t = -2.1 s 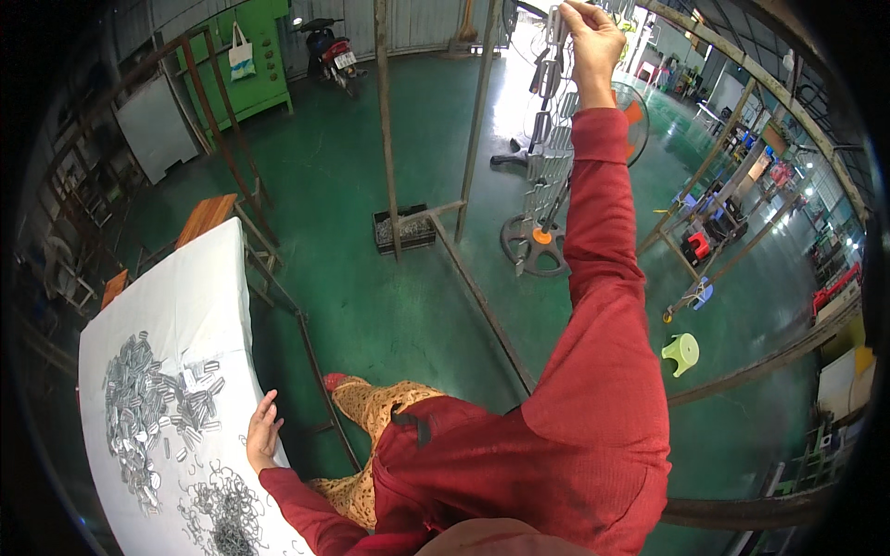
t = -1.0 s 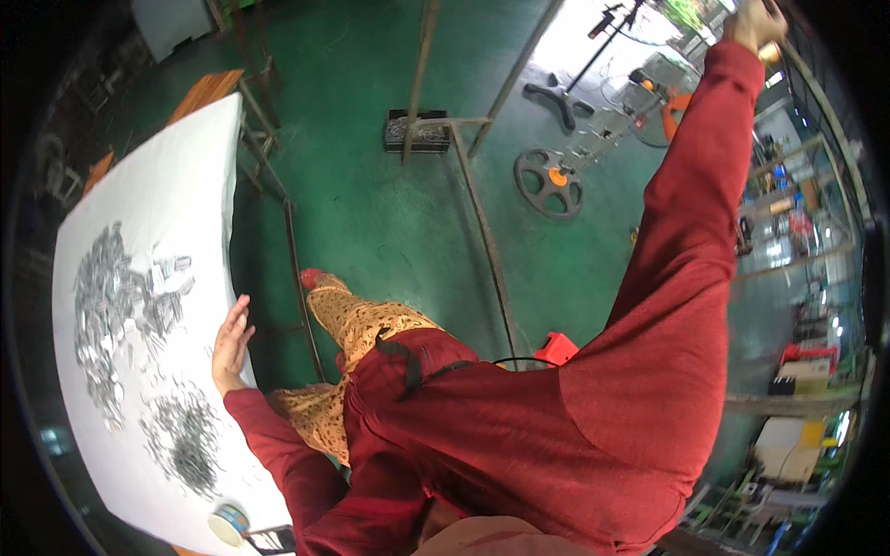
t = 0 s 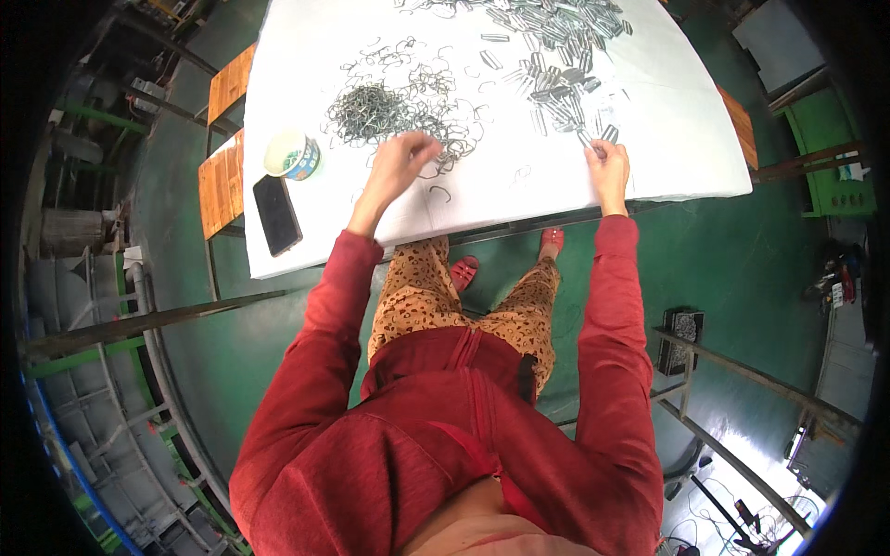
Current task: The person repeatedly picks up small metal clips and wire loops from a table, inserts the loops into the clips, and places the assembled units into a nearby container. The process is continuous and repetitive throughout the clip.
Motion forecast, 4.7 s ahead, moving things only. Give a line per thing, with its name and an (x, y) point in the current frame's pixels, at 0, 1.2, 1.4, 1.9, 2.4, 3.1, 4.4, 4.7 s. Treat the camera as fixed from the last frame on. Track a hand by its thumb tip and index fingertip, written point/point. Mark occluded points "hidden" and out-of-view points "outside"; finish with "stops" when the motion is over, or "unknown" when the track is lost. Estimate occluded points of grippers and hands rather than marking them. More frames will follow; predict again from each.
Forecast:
chain of metal buckles and hooks: hidden hidden hidden (522, 206) (509, 219) (506, 262) (515, 238) (523, 239)
slotted metal buckle: hidden hidden hidden (605, 137) (605, 137) (599, 138) (526, 224) (536, 226)
left hand: (438, 150)/(434, 149) (432, 162)/(436, 156) (457, 184)/(457, 180) (513, 203)/(512, 199) (500, 208)/(505, 208) (510, 251)/(513, 249) (478, 215)/(477, 193) (418, 154)/(418, 153)
right hand: (589, 154)/(593, 145) (587, 151)/(593, 146) (582, 146)/(580, 144) (530, 213)/(530, 201) (559, 209)/(557, 191) (612, 146)/(604, 132) (536, 233)/(543, 214) (545, 236)/(553, 217)

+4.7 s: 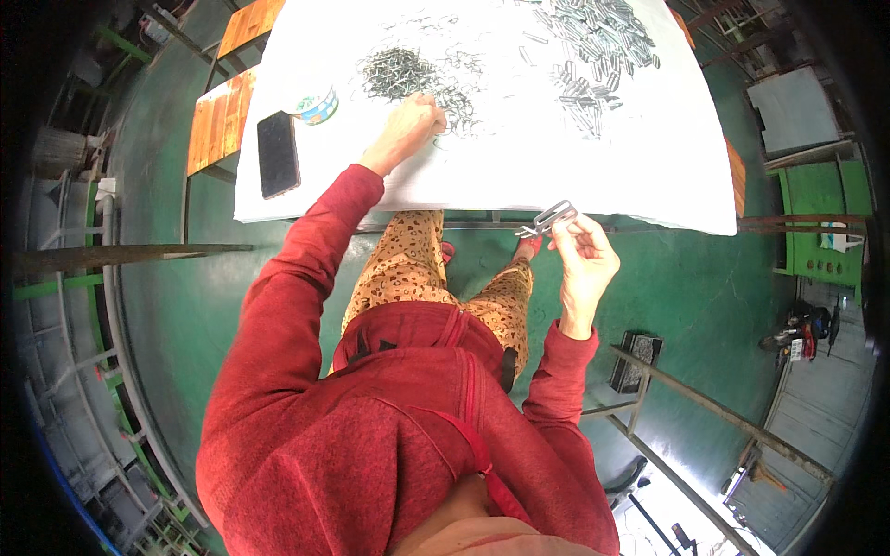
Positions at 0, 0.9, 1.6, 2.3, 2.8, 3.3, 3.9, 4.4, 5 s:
chain of metal buckles and hooks: (535, 227) (535, 232) (526, 234) (541, 226) (538, 227) (544, 230) (541, 236) (541, 244) (530, 240)
slotted metal buckle: hidden hidden hidden (573, 180) (562, 209) (562, 223) (563, 229) (560, 228) hidden
left hand: (439, 127)/(439, 125) (542, 222)/(544, 220) (536, 226)/(541, 228) (536, 226)/(540, 221) (537, 226)/(537, 224) (439, 126)/(442, 122) (424, 131)/(426, 129) (488, 158)/(492, 156) (547, 224)/(550, 217)
right hand: (557, 228)/(568, 212) (547, 237)/(555, 223) (611, 198)/(619, 179) (583, 191)/(591, 171) (578, 206)/(580, 189) (576, 216)/(581, 205) (583, 231)/(585, 213) (580, 228)/(583, 214) (559, 232)/(562, 218)

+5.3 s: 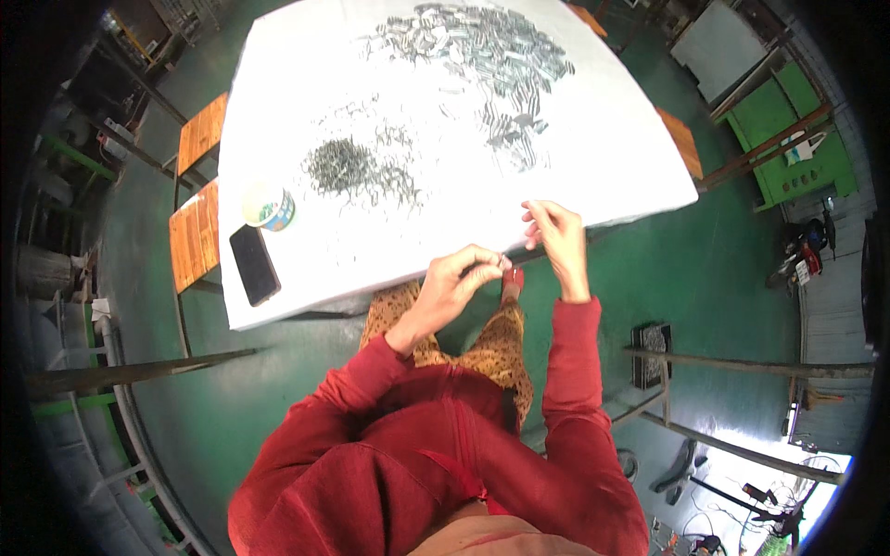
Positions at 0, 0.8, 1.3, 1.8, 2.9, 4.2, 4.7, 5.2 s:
chain of metal buckles and hooks: (498, 268) (495, 274) (483, 266) (475, 263) (486, 280) (499, 280) (491, 259) (490, 263)
slotted metal buckle: hidden (508, 222) (495, 242) (494, 244) (496, 261) hidden hidden hidden
slotted metal buckle: hidden hidden hidden hidden hidden (553, 164) (501, 227) (492, 241)
left hand: (495, 270)/(495, 267) (490, 279)/(490, 271) (480, 269)/(477, 262) (380, 181)/(378, 179) (490, 256)/(489, 251) (494, 282)/(497, 276) (487, 264)/(488, 259) (486, 271)/(484, 255)
right hand: (528, 206)/(523, 207) (514, 227)/(524, 183) (506, 241)/(513, 182) (508, 235)/(512, 223) (511, 259)/(509, 247) (550, 170)/(555, 160) (516, 223)/(518, 204) (507, 240)/(505, 220)

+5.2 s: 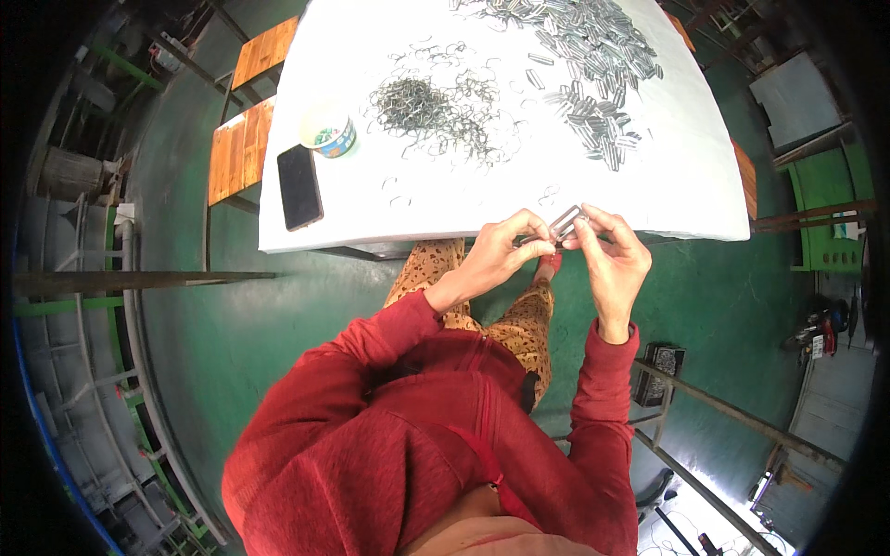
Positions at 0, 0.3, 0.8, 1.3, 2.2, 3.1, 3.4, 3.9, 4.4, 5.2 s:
slotted metal buckle: (566, 222) (565, 231) (568, 239) (560, 246) hidden hidden hidden hidden hidden hidden
slotted metal buckle: hidden hidden hidden hidden (624, 161) (593, 220) (599, 199) (593, 205) (584, 232) (578, 235)
left hand: (548, 250)/(549, 234) (487, 128)/(480, 128) (489, 112)/(486, 111) (557, 226)/(553, 224) (559, 263)/(556, 257) (563, 254)/(562, 249) (561, 257)/(560, 251) (549, 259)/(550, 255) (563, 261)/(564, 255) (483, 107)/(481, 106)
right hand: (580, 225)/(585, 204) (576, 235)/(582, 214) (580, 245)/(583, 225) (577, 250)/(577, 232) (618, 161)/(626, 154) (605, 226)/(609, 198) (605, 207)/(601, 193) (586, 214)/(600, 194) (589, 235)/(597, 222) (585, 241)/(596, 228)

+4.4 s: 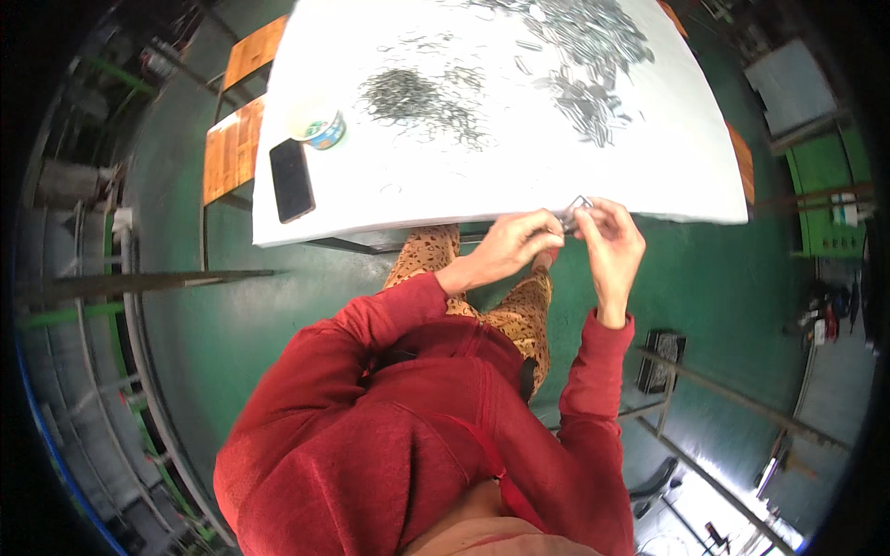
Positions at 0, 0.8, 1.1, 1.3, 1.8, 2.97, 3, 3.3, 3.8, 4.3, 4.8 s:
chain of metal buckles and hooks: (563, 227) (544, 227) (552, 231) (554, 243) (547, 238) (548, 240) (550, 240) (547, 242) (546, 248) (555, 240) (557, 235)
slotted metal buckle: (576, 211) (569, 214) (577, 220) (581, 225) (575, 227) (574, 230) (576, 230) (570, 231) (565, 232) hidden hidden
left hand: (556, 242)/(556, 236) (470, 93)/(469, 92) (480, 106)/(484, 103) (466, 83)/(470, 81) (475, 98)/(474, 99) (461, 94)/(455, 94) (461, 95)/(455, 95) (459, 79)/(462, 76) (557, 228)/(557, 222) (562, 234)/(564, 224) (567, 256)/(566, 250)
right hand: (581, 214)/(588, 201) (577, 220)/(587, 206) (583, 225)/(591, 212) (589, 232)/(597, 219) (581, 232)/(592, 218) (582, 235)/(593, 220) (582, 236)/(592, 221) (578, 236)/(586, 220) (575, 237)/(575, 223) (568, 240)/(578, 218) (604, 131)/(605, 129)

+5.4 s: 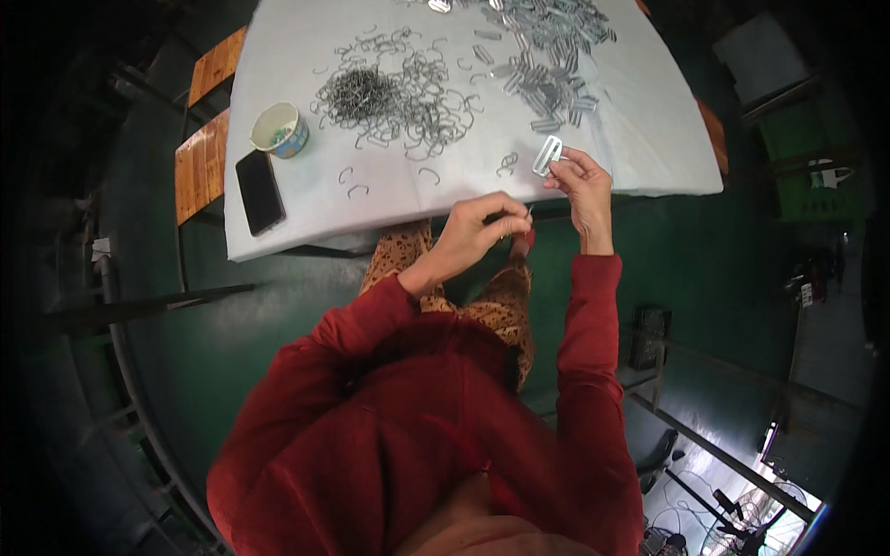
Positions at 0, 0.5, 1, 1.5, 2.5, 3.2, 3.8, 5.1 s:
chain of metal buckles and hooks: (528, 213) (525, 214) (504, 220) (506, 213) (512, 219) (506, 225) (542, 200) (503, 208)
slotted metal buckle: (548, 156) (538, 192) (540, 195) (542, 178) hidden hidden hidden hidden
slotted metal buckle: hidden hidden hidden hidden hidden (543, 115) (553, 177) (539, 171)
left hand: (520, 224)/(523, 220) (527, 227)/(519, 216) (440, 116)/(431, 118) (412, 92)/(403, 77) (538, 187)/(541, 182) (530, 202)/(529, 201) (534, 202)/(536, 198) (427, 111)/(429, 106)
right hand: (554, 165)/(555, 153) (542, 204)/(552, 184) (547, 207)/(559, 191) (550, 193)/(561, 175) (538, 207)/(549, 185) (548, 137)/(544, 131) (556, 186)/(565, 169) (545, 182)/(553, 163)

